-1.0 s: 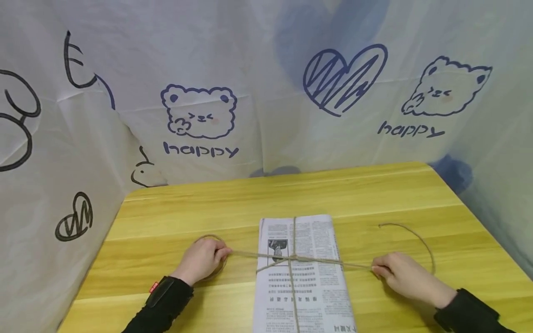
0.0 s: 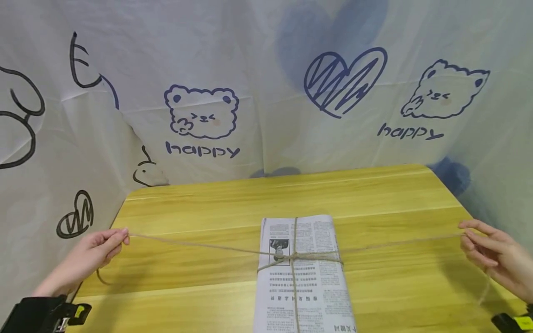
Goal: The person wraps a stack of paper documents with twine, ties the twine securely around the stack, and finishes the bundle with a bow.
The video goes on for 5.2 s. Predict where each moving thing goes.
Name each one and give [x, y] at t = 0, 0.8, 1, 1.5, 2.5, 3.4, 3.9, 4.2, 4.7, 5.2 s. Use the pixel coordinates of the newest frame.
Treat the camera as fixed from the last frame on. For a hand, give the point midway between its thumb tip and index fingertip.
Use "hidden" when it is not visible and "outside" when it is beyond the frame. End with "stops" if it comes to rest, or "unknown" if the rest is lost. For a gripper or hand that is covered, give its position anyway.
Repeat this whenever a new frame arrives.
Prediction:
left hand: [138, 233] [125, 243] [117, 248] [125, 232] [194, 212] [267, 186] [310, 197] [300, 200] [300, 218] [303, 218]
right hand: [450, 225] [446, 215] [442, 218] [425, 212] [361, 202] [334, 239] [317, 244] [318, 242] [317, 258] [315, 232]

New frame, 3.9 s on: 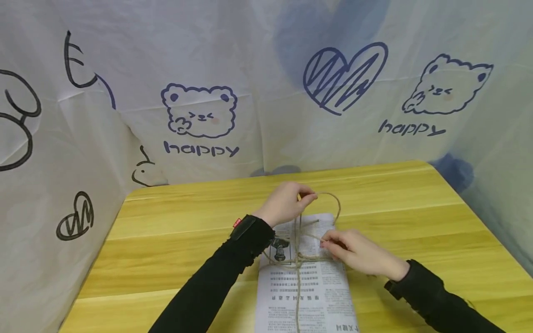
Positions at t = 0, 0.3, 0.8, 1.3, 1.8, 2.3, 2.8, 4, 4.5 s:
left hand: [311, 196] [300, 199] [301, 218] [304, 218] [301, 237] [293, 228] [261, 215] [272, 244] [207, 261]
right hand: [318, 243] [319, 241] [318, 257] [316, 231] [316, 218] [311, 221] [315, 221] stops

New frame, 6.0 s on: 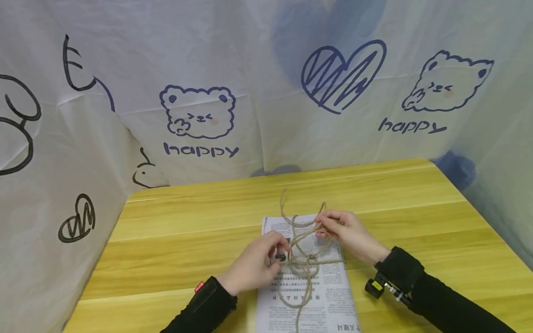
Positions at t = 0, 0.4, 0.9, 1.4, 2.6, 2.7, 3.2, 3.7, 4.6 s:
left hand: [283, 252] [292, 250] [290, 245] [288, 245] [175, 212] [169, 215] [127, 251] [192, 235] [282, 274]
right hand: [314, 218] [314, 218] [310, 222] [313, 227] [364, 236] [369, 238] [408, 238] unknown

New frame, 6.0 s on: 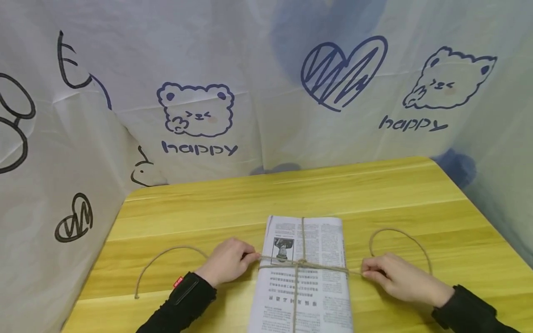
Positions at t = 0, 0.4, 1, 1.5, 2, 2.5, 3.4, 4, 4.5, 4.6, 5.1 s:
left hand: [256, 256] [253, 258] [250, 264] [257, 280] [250, 265] [250, 263] [241, 273] [243, 275] [246, 268] [247, 263] [262, 240]
right hand: [358, 272] [358, 265] [355, 260] [344, 247] [350, 266] [354, 266] [375, 254] [371, 265] [372, 267] [372, 268] [373, 273]

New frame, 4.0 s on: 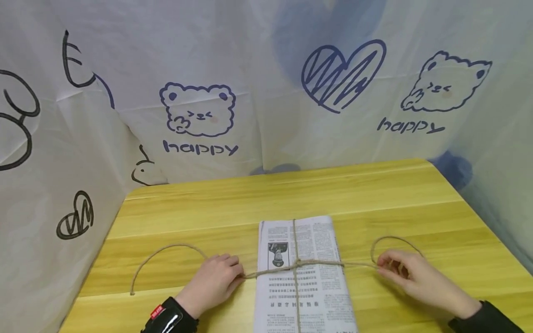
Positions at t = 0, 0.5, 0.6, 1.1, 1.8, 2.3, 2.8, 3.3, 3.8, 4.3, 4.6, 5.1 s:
left hand: [243, 274] [246, 267] [247, 262] [262, 239] [259, 234] [257, 235] [257, 236] [258, 235] [259, 233] [262, 235] [261, 231] [262, 226]
right hand: [369, 264] [371, 266] [371, 267] [371, 272] [376, 270] [379, 265] [397, 247] [396, 218] [325, 187] [289, 208] [304, 227] [295, 224]

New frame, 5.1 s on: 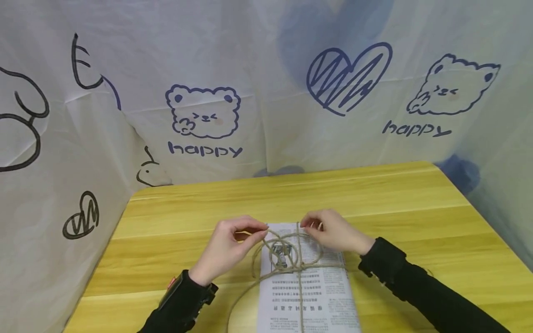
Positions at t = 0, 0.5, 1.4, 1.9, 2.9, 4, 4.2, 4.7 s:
left hand: [266, 229] [276, 220] [243, 241] [200, 239] unknown
right hand: [299, 227] [286, 228] [306, 221] [306, 218] [305, 219] [301, 228] [304, 235] [321, 290]

